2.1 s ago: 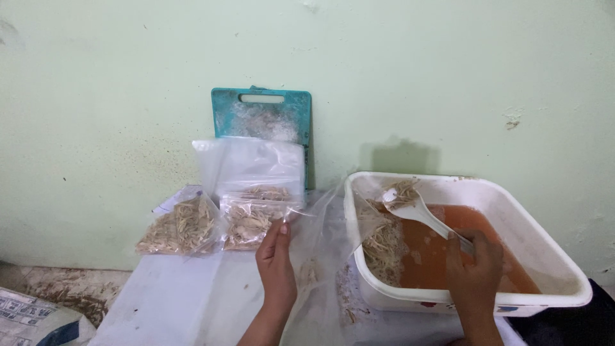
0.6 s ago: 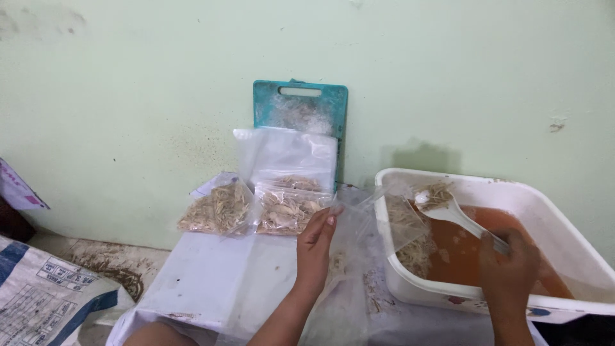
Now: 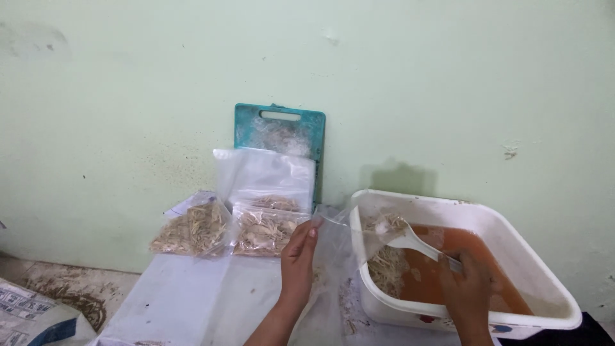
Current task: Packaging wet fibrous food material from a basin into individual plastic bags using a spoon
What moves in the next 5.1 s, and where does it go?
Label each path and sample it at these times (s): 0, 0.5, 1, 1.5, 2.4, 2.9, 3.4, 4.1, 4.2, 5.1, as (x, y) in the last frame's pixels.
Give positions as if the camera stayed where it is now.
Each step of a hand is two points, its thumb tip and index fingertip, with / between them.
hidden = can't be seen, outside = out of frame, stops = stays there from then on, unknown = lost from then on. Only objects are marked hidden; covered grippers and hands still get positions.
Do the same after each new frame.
white plastic spoon: (412, 241) (467, 218) (385, 247) (342, 273) (316, 268) (303, 277) (300, 279) (312, 282) (317, 280) (326, 254)
clear plastic bag: (341, 264) (355, 265) (351, 279) (332, 277) (322, 263) (307, 273) (308, 272) (311, 274) (310, 273) (308, 280)
left hand: (314, 232)/(324, 222) (333, 244)/(340, 233) (332, 248)/(339, 234) (296, 282)/(294, 274) (283, 283)/(290, 266) (258, 269)/(273, 272) (261, 273)/(280, 273) (264, 276)/(278, 269) (263, 277)/(279, 271) (263, 279)/(277, 274)
right hand: (443, 262)/(443, 262) (509, 251)/(516, 247) (415, 242)/(419, 240) (359, 252)/(372, 260) (343, 257)/(347, 258) (324, 274)/(326, 263) (332, 269)/(330, 265) (340, 277)/(342, 276) (347, 272)/(346, 273) (360, 251)/(361, 250)

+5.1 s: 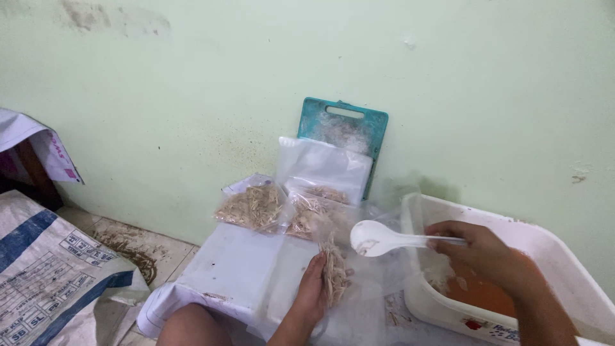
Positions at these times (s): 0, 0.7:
white plastic spoon: (394, 240) (492, 252)
clear plastic bag: (363, 264) (363, 247)
right hand: (432, 241)/(428, 241) (540, 265)/(534, 266)

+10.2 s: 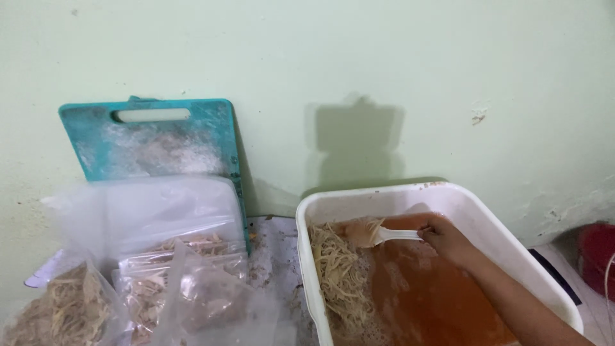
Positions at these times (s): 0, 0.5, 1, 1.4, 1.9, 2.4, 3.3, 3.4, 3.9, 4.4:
white plastic spoon: (384, 235) (392, 226) (399, 262) (390, 288) (408, 308) (409, 303) (458, 325) outside outside outside
clear plastic bag: hidden hidden (252, 315) (253, 339) outside outside outside outside outside outside
right hand: (423, 233)/(419, 232) (435, 235)/(427, 232) (450, 293)/(445, 274) (447, 343)/(443, 307) outside/(458, 327) outside/(466, 332) outside outside outside outside

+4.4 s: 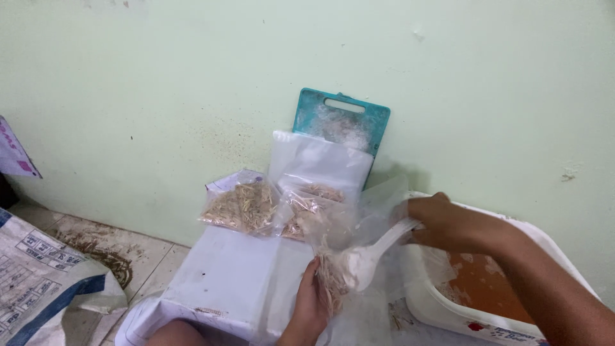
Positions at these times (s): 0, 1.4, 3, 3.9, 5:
white plastic spoon: (377, 251) (388, 271) (514, 266) (517, 277) (482, 267)
clear plastic bag: (363, 255) (374, 264) (341, 260) hidden hidden
left hand: (316, 261)/(336, 259) (323, 261)/(335, 258) (307, 270)/(309, 260) unknown
right hand: (404, 243)/(397, 234) (432, 258)/(413, 253) (555, 286)/(548, 273) (564, 286)/(552, 283) (518, 268)/(509, 271)

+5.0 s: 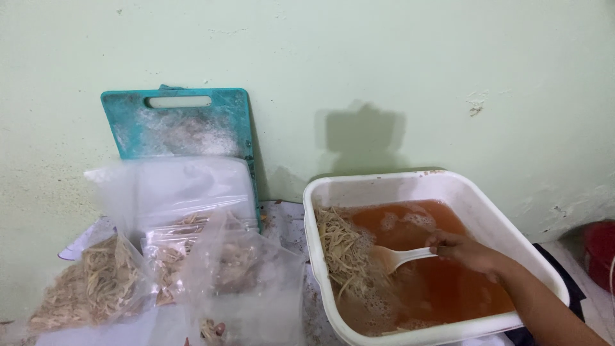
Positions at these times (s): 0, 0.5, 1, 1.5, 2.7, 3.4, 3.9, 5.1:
white plastic spoon: (401, 257) (405, 253) (398, 223) (390, 230) (444, 248) (411, 265) (412, 264) (419, 261)
clear plastic bag: hidden hidden (254, 288) (255, 297) (254, 320) (261, 322) stops
right hand: (436, 248)/(428, 251) (446, 244)/(435, 244) (445, 225)/(435, 227) (425, 259)/(425, 243) (478, 307)/(489, 281) (446, 315)/(455, 293) (443, 312)/(455, 294) (454, 319)/(462, 294)

